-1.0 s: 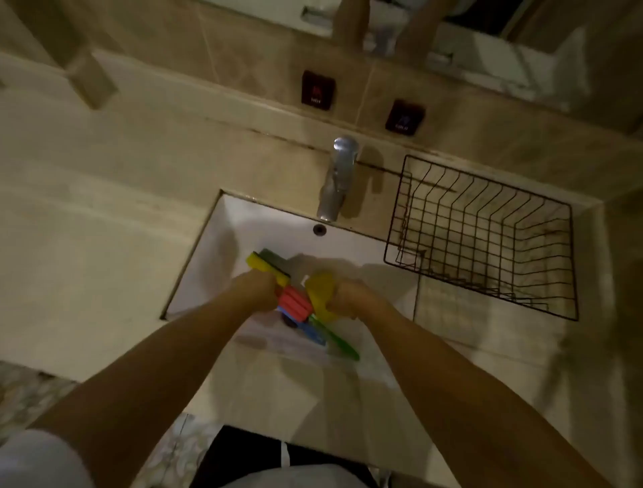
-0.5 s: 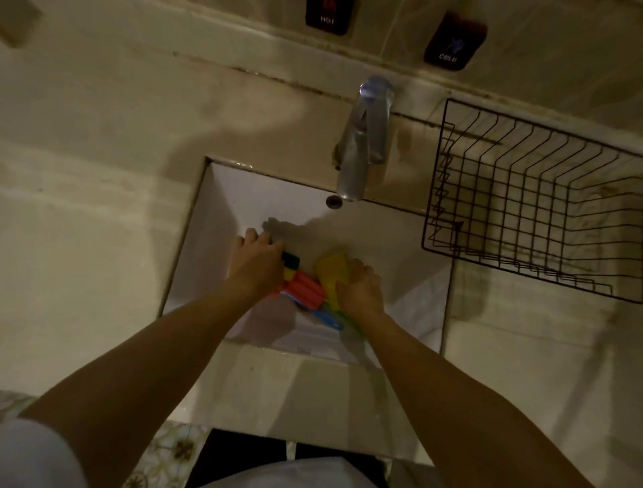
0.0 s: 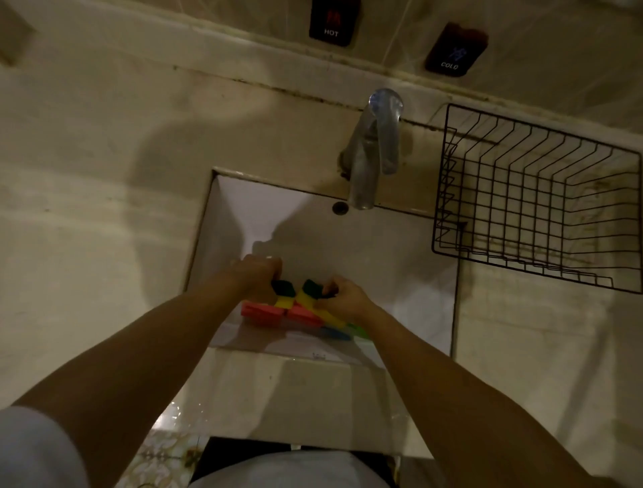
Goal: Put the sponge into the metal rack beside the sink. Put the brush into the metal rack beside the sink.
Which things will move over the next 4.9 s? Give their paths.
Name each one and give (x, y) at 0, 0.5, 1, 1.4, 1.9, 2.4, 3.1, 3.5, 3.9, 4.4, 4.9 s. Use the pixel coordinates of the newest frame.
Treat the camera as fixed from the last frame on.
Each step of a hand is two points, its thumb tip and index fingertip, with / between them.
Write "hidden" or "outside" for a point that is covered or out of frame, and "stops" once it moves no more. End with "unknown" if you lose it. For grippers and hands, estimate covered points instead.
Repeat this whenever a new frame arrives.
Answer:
yellow and green sponge: (282, 293) (306, 278) (488, 228) (538, 198) (493, 173) (481, 163) (483, 176) stops
yellow and green sponge: (320, 301) (350, 293) (466, 295) (543, 256) (558, 243) (557, 222) (492, 157) (465, 158) (477, 154) (490, 159) (490, 159)
left hand: (273, 301)/(275, 280) (306, 298)/(303, 260) (474, 257)/(479, 196) (522, 223)/(537, 172) (472, 201)/(498, 156) (465, 198)/(489, 160) (449, 182)/(445, 128) (441, 189)/(438, 129) (458, 176)/(435, 133) (348, 290)/(356, 299) (312, 309)/(315, 306)
right hand: (313, 305)/(325, 297) (347, 314)/(353, 291) (476, 319)/(475, 289) (559, 275)/(555, 236) (579, 251)/(563, 234) (567, 230)/(567, 193) (508, 169)/(502, 143) (477, 172)/(481, 133) (482, 168)/(498, 125) (408, 280)/(401, 278) (342, 334)/(345, 333)

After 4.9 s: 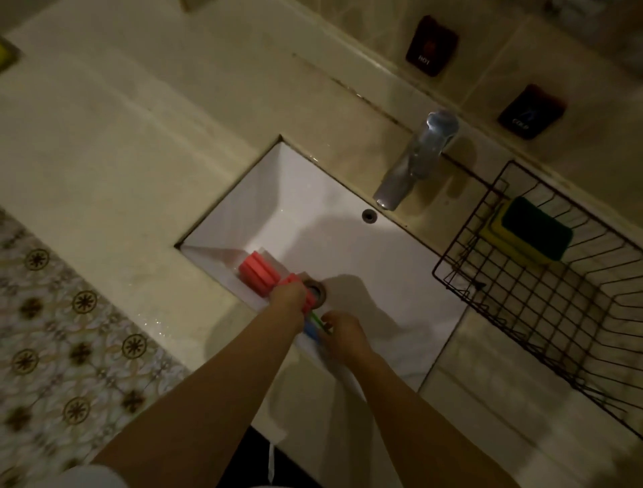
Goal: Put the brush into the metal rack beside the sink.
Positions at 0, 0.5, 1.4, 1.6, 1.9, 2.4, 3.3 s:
red sponge brush with green handle: (314, 318) (327, 307) (449, 272) (531, 275) (560, 284) (520, 275) (571, 284)
red sponge brush with blue handle: (280, 291) (289, 282) (404, 281) (467, 290) (538, 304) (530, 295) (573, 312)
left hand: (300, 291)/(304, 288) (304, 287)/(307, 283) (414, 302)/(426, 300) (473, 308)/(484, 309) (540, 322)/(552, 325) (526, 313)/(542, 318) (568, 335)/(575, 342)
right hand: (317, 332)/(319, 333) (330, 322)/(329, 328) (449, 299)/(446, 288) (530, 300)/(525, 288) (573, 301)/(567, 284) (538, 285)/(526, 281) (553, 308)/(545, 306)

